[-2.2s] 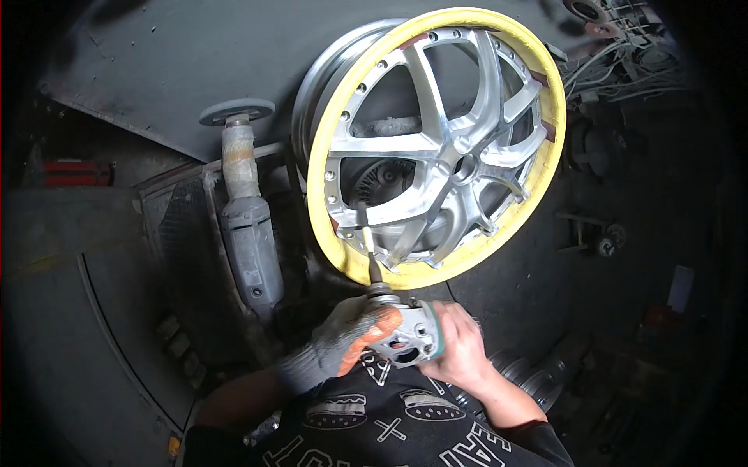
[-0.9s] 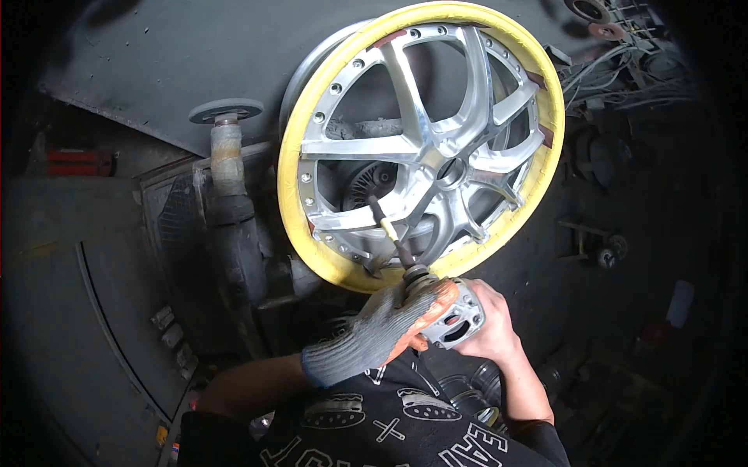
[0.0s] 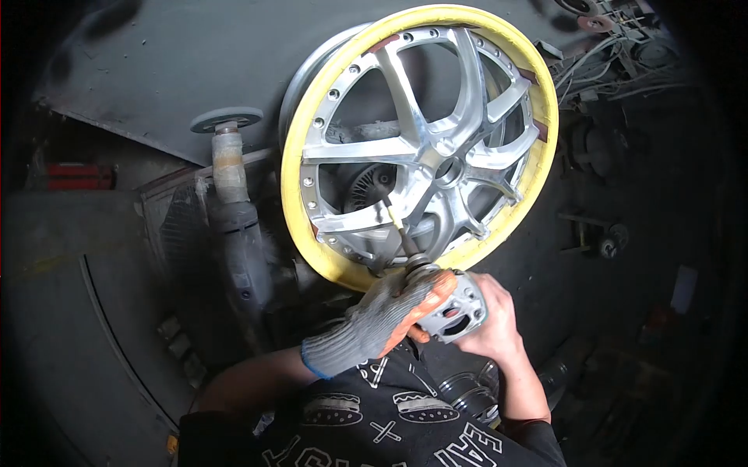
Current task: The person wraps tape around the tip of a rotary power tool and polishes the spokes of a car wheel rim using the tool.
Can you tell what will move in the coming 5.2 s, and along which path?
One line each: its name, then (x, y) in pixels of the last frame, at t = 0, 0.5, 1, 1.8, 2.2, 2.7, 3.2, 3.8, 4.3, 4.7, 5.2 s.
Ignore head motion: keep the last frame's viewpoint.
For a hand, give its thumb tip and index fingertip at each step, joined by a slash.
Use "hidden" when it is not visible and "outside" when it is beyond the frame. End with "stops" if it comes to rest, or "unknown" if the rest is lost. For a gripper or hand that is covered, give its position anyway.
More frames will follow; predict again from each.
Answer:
green angle grinder with sanding tip: (449, 305) (458, 298) (379, 334) (467, 297) (431, 325) (374, 336) (459, 302) (432, 320) (376, 334) (460, 318) (466, 290)
left hand: (445, 282)/(444, 284) (453, 271)/(452, 279) (363, 318)/(377, 315) (466, 287)/(461, 280) (434, 317)/(430, 312) (365, 323)/(377, 314) (459, 276)/(447, 292) (429, 302)/(429, 306) (369, 318)/(375, 317) (439, 338)/(442, 284) (461, 268)/(468, 276)
right hand: (448, 324)/(458, 280) (456, 318)/(463, 271) (396, 348)/(404, 306) (465, 312)/(473, 273) (433, 340)/(442, 302) (387, 349)/(396, 309) (449, 321)/(466, 269) (427, 340)/(439, 289) (386, 352)/(393, 302) (431, 352)/(457, 300) (453, 318)/(470, 270)

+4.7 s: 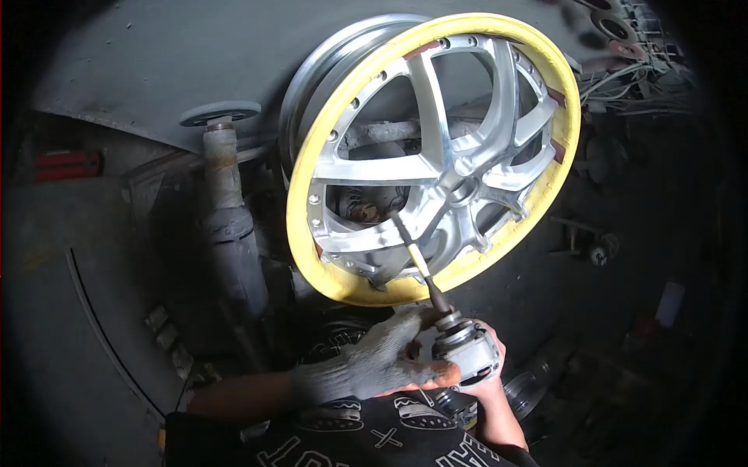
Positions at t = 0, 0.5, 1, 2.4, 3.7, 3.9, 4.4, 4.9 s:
green angle grinder with sanding tip: (465, 349) (473, 320) (446, 343) (445, 341) (464, 333) (455, 339) (399, 361) (397, 362)
left hand: (448, 376)/(451, 316) (474, 306)/(476, 307) (443, 343)/(445, 337) (440, 337)/(439, 337) (464, 325)/(471, 317) (455, 331)/(463, 327) (396, 354)/(403, 350) (393, 356)/(405, 349)
right hand: (433, 376)/(461, 326) (457, 343)/(477, 297) (435, 358)/(455, 316) (439, 360)/(458, 316) (458, 347)/(475, 307) (445, 353)/(464, 315) (395, 375)/(414, 341) (403, 373)/(421, 335)

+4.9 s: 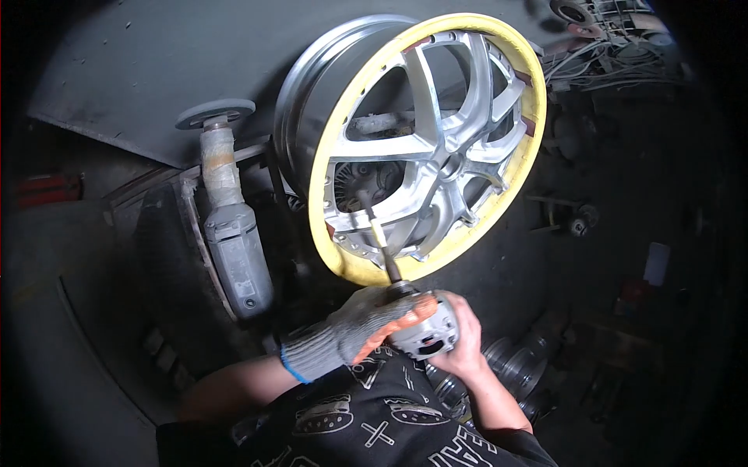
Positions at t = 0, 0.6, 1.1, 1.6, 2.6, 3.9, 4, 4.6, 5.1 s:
green angle grinder with sanding tip: (421, 323) (469, 296) (415, 328) (458, 299) (412, 325) (420, 320) (408, 326) (461, 299) (460, 305)
left hand: (422, 309)/(428, 307) (464, 275)/(466, 274) (408, 314)/(417, 307) (450, 283)/(457, 276) (408, 302)/(415, 298) (410, 297)/(420, 294) (395, 301)/(407, 299) (460, 276)/(459, 275) (462, 292)/(463, 291)
right hand: (423, 340)/(436, 296) (463, 313)/(474, 266) (425, 342)/(435, 292) (458, 316)/(470, 268) (423, 340)/(431, 290) (434, 341)/(442, 288) (424, 346)/(434, 291) (459, 314)/(470, 271) (456, 323)/(466, 277)

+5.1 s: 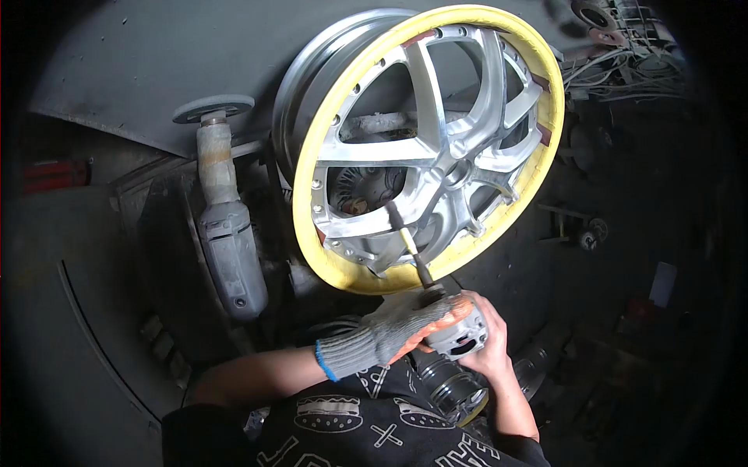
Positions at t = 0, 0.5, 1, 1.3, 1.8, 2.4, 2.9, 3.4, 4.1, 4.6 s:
green angle grinder with sanding tip: (453, 325) (384, 349) (473, 316) (474, 303) (470, 296) (404, 338) (466, 311) (454, 324) (494, 361) (548, 339)
left hand: (456, 314)/(459, 311) (379, 332)/(390, 329) (471, 315)/(471, 311) (482, 297)/(468, 305) (475, 296)/(461, 307) (393, 347)/(397, 338) (463, 308)/(450, 319) (456, 317)/(439, 329) (438, 423)/(449, 384) (487, 394)/(486, 333)
right hand: (449, 341)/(464, 295) (400, 366)/(407, 317) (455, 338)/(475, 292) (457, 329)/(477, 281) (454, 324)/(473, 278) (399, 366)/(417, 314) (447, 336)/(468, 291) (438, 350)/(454, 304) (443, 389)/(474, 349) (505, 373)/(527, 324)

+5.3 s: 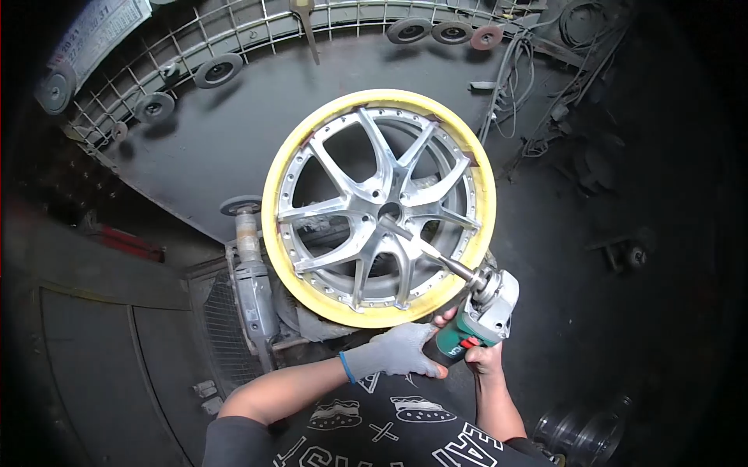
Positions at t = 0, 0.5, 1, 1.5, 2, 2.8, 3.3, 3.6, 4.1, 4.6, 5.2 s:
green angle grinder with sanding tip: (480, 313) (480, 307) (468, 305) (455, 308) (449, 307) (442, 309) (450, 319) (459, 313) (473, 297) (462, 281) (468, 281)
left hand: (444, 374)/(440, 342) (460, 295)/(472, 286) (453, 287)/(465, 281) (441, 284)/(457, 282) (431, 285)/(448, 281) (419, 292)/(437, 284) (330, 237)/(357, 220) (324, 253)/(345, 231) (361, 279)/(363, 249) (371, 292)/(381, 265) (362, 273)/(365, 249)
right hand: (465, 357)/(461, 302) (461, 353)/(476, 287) (448, 350)/(465, 287) (439, 351)/(454, 288) (429, 352)/(448, 289) (419, 354)/(442, 289) (431, 364)/(436, 298) (455, 362)/(439, 298) (491, 338)/(449, 277) (493, 301)/(436, 278) (487, 306)/(443, 281)

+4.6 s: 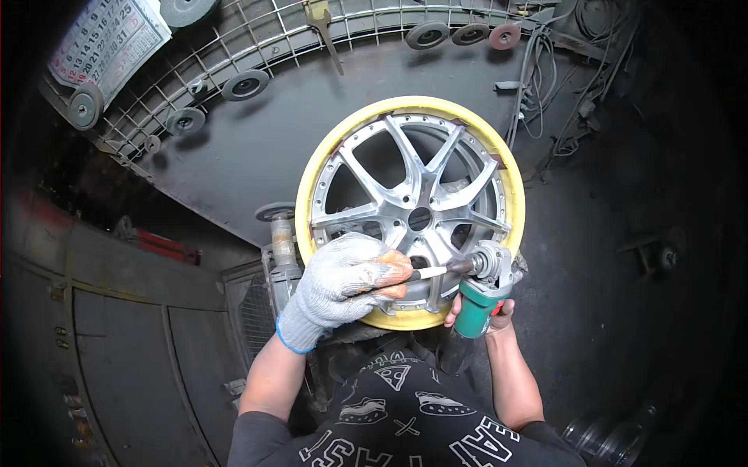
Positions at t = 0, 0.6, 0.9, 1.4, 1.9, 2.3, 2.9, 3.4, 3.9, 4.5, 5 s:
green angle grinder with sanding tip: (484, 285) (492, 285) (501, 288) (512, 294) (458, 318) (402, 304) (421, 292) (387, 311) (360, 317) (423, 301) (406, 306)
left hand: (394, 296)/(404, 270) (387, 277)/(390, 254) (399, 286)/(365, 222) (472, 356)/(475, 323) (421, 362)/(441, 328) (365, 300)/(423, 281) (399, 288)/(437, 272) (359, 314)/(411, 302) (327, 319)/(379, 299) (408, 296)/(424, 308) (394, 303)/(404, 313)
right hand: (517, 305)/(462, 282) (511, 310)/(469, 285) (500, 323)/(479, 288) (524, 329)/(498, 275) (465, 346)/(447, 304) (429, 312)/(418, 306) (443, 290)/(433, 295) (398, 312)/(403, 307) (367, 332)/(388, 315) (413, 317)/(434, 285) (408, 329)/(425, 294)

